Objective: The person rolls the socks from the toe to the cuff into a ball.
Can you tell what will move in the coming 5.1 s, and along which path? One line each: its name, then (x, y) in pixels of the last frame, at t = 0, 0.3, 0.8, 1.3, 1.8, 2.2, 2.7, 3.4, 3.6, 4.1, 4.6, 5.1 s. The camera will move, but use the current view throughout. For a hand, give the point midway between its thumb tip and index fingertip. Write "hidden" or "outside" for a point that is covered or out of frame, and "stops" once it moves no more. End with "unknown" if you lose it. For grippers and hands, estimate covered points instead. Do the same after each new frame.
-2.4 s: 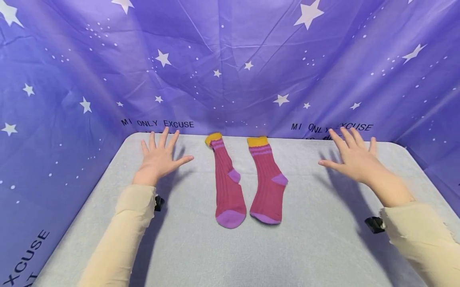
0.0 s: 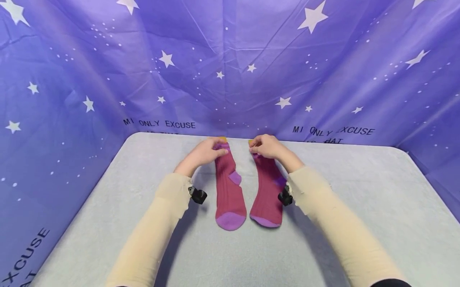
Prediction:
magenta sock with yellow cuff: (270, 183) (270, 183) (269, 182) (268, 180) (239, 171) (226, 174) (226, 176) (226, 177) (226, 177) (226, 178) (224, 177) (224, 181)
left hand: (230, 147) (240, 167) (254, 203) (256, 208) (229, 209) (218, 210) (227, 220) (228, 221) (226, 219) (225, 211) (222, 200) (220, 204)
right hand: (254, 149) (265, 146) (273, 147) (267, 144) (244, 132) (226, 137) (236, 147) (240, 205) (241, 222) (239, 219) (238, 206) (240, 208)

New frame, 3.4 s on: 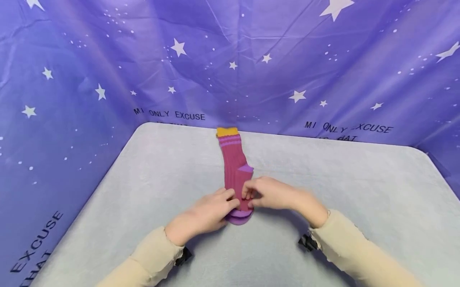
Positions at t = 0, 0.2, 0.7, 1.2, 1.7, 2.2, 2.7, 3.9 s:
magenta sock with yellow cuff: (239, 221) (239, 221) (237, 178) stops
left hand: (237, 216) (234, 214) (233, 206) (231, 194) (229, 199) (229, 206) (232, 207) (230, 197)
right hand: (250, 201) (250, 217) (248, 214) (248, 202) (249, 204) (252, 205) (254, 208) (253, 198)

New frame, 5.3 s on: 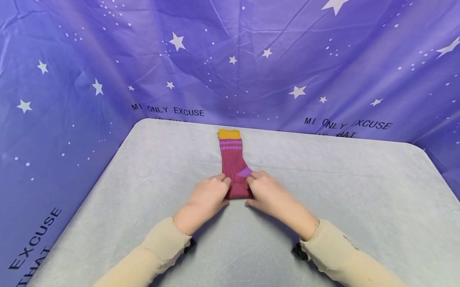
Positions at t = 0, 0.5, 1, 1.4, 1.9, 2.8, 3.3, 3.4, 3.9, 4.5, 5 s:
left hand: (230, 195) (229, 190) (230, 193) (231, 190) (232, 195) (232, 186) (230, 179) (230, 179) (234, 173) (229, 180) (227, 178)
right hand: (250, 196) (251, 189) (255, 190) (255, 187) (253, 188) (250, 185) (251, 177) (252, 177) (252, 174) (248, 178) (248, 178)

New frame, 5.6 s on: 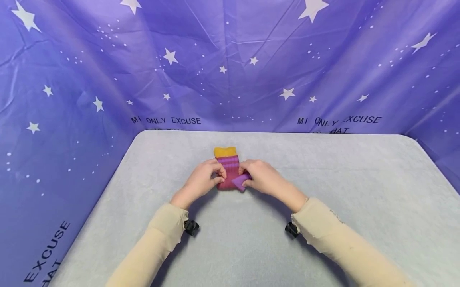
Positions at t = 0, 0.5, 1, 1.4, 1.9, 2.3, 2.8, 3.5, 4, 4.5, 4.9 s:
magenta sock with yellow cuff: (230, 175) (229, 176) (230, 175) (231, 180) (229, 181) (229, 179) (230, 174) (226, 168) (233, 166) (236, 165) (240, 168)
magenta sock with yellow cuff: (229, 170) (229, 170) (230, 170) (230, 176) (228, 178) (229, 176) (230, 173) (226, 168) (233, 166) (236, 165) (240, 168)
left hand: (227, 180) (228, 186) (228, 182) (229, 189) (225, 186) (224, 177) (226, 180) (224, 167) (231, 169) (233, 166) (240, 167)
right hand: (244, 181) (244, 183) (246, 179) (246, 181) (243, 171) (235, 181) (236, 174) (235, 167) (236, 164) (254, 167) (259, 167)

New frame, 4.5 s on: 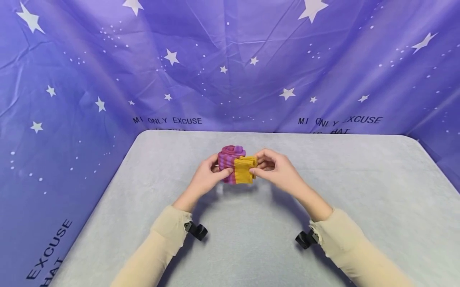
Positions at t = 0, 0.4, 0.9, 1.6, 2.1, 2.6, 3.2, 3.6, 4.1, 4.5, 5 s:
magenta sock with yellow cuff: (236, 165) (240, 168) (244, 171) (241, 171) (243, 174) (244, 182) (247, 189) (241, 182) (240, 181) (237, 179) (245, 176)
magenta sock with yellow cuff: (236, 165) (240, 168) (244, 171) (241, 170) (242, 172) (243, 181) (246, 186) (240, 179) (240, 178) (236, 176) (245, 175)
left hand: (234, 166) (240, 167) (241, 169) (244, 166) (244, 173) (249, 184) (250, 188) (244, 180) (242, 181) (240, 176) (243, 176)
right hand: (254, 166) (259, 167) (260, 169) (255, 170) (263, 164) (262, 164) (266, 172) (259, 170) (259, 174) (247, 184) (261, 169)

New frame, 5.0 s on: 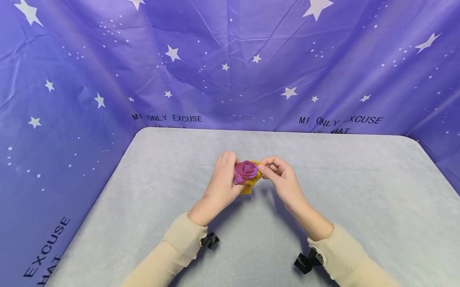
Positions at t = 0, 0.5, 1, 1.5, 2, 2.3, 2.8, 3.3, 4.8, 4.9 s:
magenta sock with yellow cuff: (247, 175) (235, 175) (241, 177) (245, 176) (251, 191) (253, 197) (248, 183) (250, 181) (244, 178) (244, 178)
magenta sock with yellow cuff: (247, 174) (235, 174) (241, 176) (243, 175) (251, 188) (253, 194) (248, 180) (250, 179) (244, 178) (244, 178)
left hand: (245, 174) (237, 173) (242, 173) (246, 171) (256, 188) (256, 193) (254, 182) (250, 180) (245, 169) (244, 169)
right hand: (262, 168) (258, 177) (260, 173) (274, 163) (265, 169) (273, 172) (268, 171) (271, 171) (268, 177) (265, 175)

